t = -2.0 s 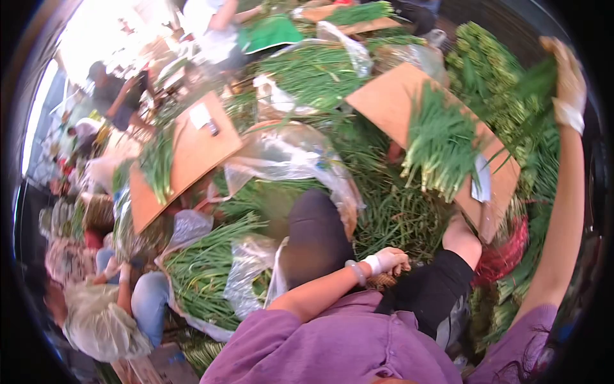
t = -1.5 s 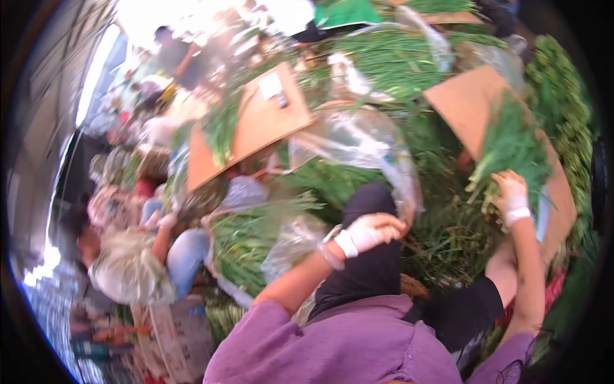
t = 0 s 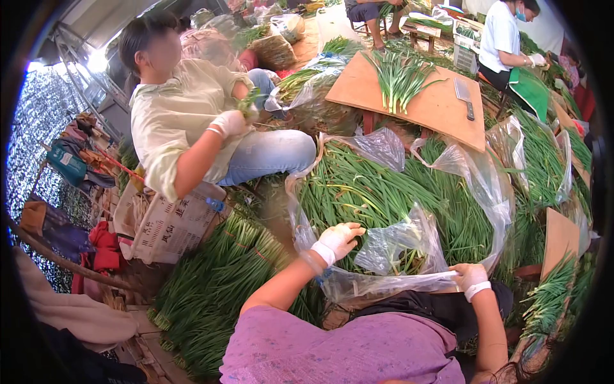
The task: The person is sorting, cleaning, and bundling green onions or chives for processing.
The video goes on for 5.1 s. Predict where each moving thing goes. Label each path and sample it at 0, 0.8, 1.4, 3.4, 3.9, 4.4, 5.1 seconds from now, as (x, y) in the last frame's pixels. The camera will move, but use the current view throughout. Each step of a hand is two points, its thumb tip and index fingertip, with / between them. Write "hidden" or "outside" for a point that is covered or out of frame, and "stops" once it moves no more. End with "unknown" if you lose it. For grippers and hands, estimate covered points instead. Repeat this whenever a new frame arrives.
large clear plastic bag of green onions: (384, 235) (419, 247) (418, 250) (404, 242) (426, 246) (431, 254) (432, 232)
left hand: (355, 243)/(364, 230) (401, 238)/(410, 229) (434, 232)/(440, 217) (382, 220)/(407, 206) (400, 250)/(426, 244) (394, 284)/(406, 282) (393, 267)/(407, 260)
right hand: (453, 278)/(453, 269) (458, 288)/(462, 271) (490, 262)/(488, 258) (409, 263)/(403, 254) (477, 267)/(474, 261) (423, 299)/(433, 300) (417, 255)/(409, 274)

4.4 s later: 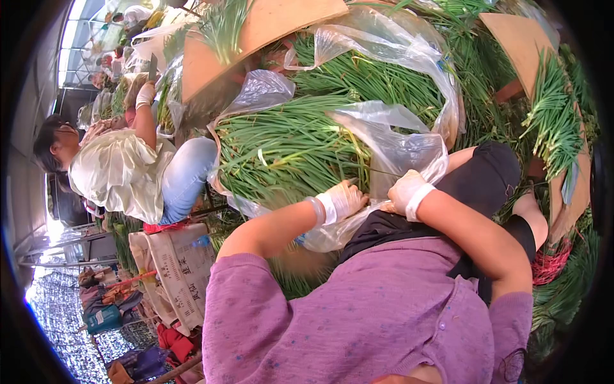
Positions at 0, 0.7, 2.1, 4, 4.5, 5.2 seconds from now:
large clear plastic bag of green onions: (360, 158) (332, 142) stops
bunch of untrimmed green onions: (312, 184) (300, 189) (432, 178) (554, 76) (526, 116) (518, 114)
left hand: (353, 208)/(366, 197) (319, 206)/(328, 191) (447, 200)/(450, 175) (517, 136)/(517, 131) (493, 102)/(519, 111) (475, 18)/(512, 33)
right hand: (384, 211)/(402, 201) (345, 170)/(349, 197) (462, 211)/(465, 169) (557, 135)/(549, 129) (513, 185)/(505, 179) (515, 223)/(492, 208)

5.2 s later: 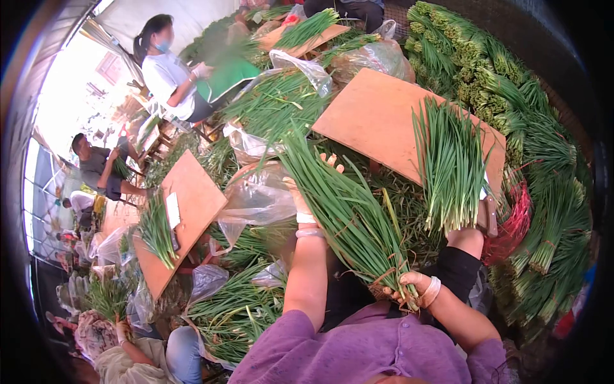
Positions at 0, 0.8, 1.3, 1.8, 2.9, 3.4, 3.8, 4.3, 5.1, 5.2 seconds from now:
bunch of untrimmed green onions: (347, 216) (370, 223) (374, 189) (357, 203) (359, 49) (385, 64) (327, 111) (257, 208) (294, 234) (286, 222)
left hand: (280, 178)/(315, 153) (302, 198)/(310, 185) (362, 209)/(388, 215) (349, 210)/(367, 209) (377, 91)/(370, 68) (341, 184)/(328, 143) (382, 164)/(354, 113) (218, 183)/(216, 165) (226, 182)/(228, 160) (219, 182)/(223, 174)
right hand: (403, 279)/(382, 281) (404, 279)/(386, 272) (382, 251)/(380, 254) (391, 263)/(388, 243) (342, 48)/(343, 46) (357, 69)/(365, 63) (315, 141)/(324, 99) (358, 256)/(355, 253) (351, 270)/(340, 295) (377, 276)/(384, 296)

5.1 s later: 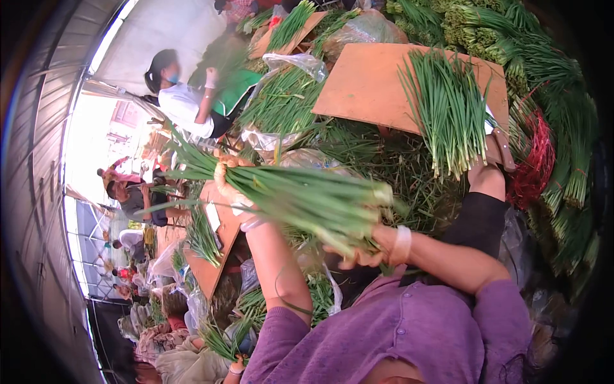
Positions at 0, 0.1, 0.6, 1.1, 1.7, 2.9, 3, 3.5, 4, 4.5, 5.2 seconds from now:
bunch of untrimmed green onions: (283, 195) (281, 189) (306, 199) (270, 223) (276, 211) (268, 192) (263, 194) (260, 204) (298, 226) (270, 243) (296, 234)
left hand: (223, 166)/(222, 150) (229, 173)/(231, 167) (249, 188)/(245, 184) (222, 205)/(219, 194) (255, 205)/(259, 190) (268, 184)/(272, 168) (265, 186)/(267, 170) (261, 201)/(265, 180) (269, 210)/(270, 200) (239, 234)/(238, 225) (266, 227)/(266, 219)
right hand: (348, 222)/(342, 248) (371, 224)/(382, 243) (388, 176)/(375, 177) (399, 163)/(394, 176) (369, 108)/(368, 121) (347, 204)/(340, 188) (363, 179)/(358, 171) (365, 169)/(363, 165) (397, 223)/(393, 223) (440, 169)/(437, 171) (392, 222)/(385, 237)

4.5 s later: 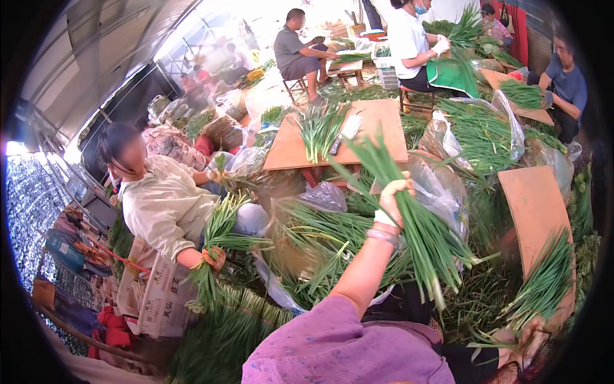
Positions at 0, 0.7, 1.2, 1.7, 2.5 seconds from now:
bunch of untrimmed green onions: (414, 219) (427, 234) (400, 230) (393, 232) (410, 251)
left hand: (407, 183)/(410, 176) (419, 203)/(421, 196) (396, 209)/(404, 200) (379, 208)/(386, 209) (407, 212)/(408, 219)
right hand: (526, 315)/(521, 313) (471, 305)/(452, 307) (443, 312)/(440, 312) (436, 310)/(439, 307) (458, 301)/(455, 306)

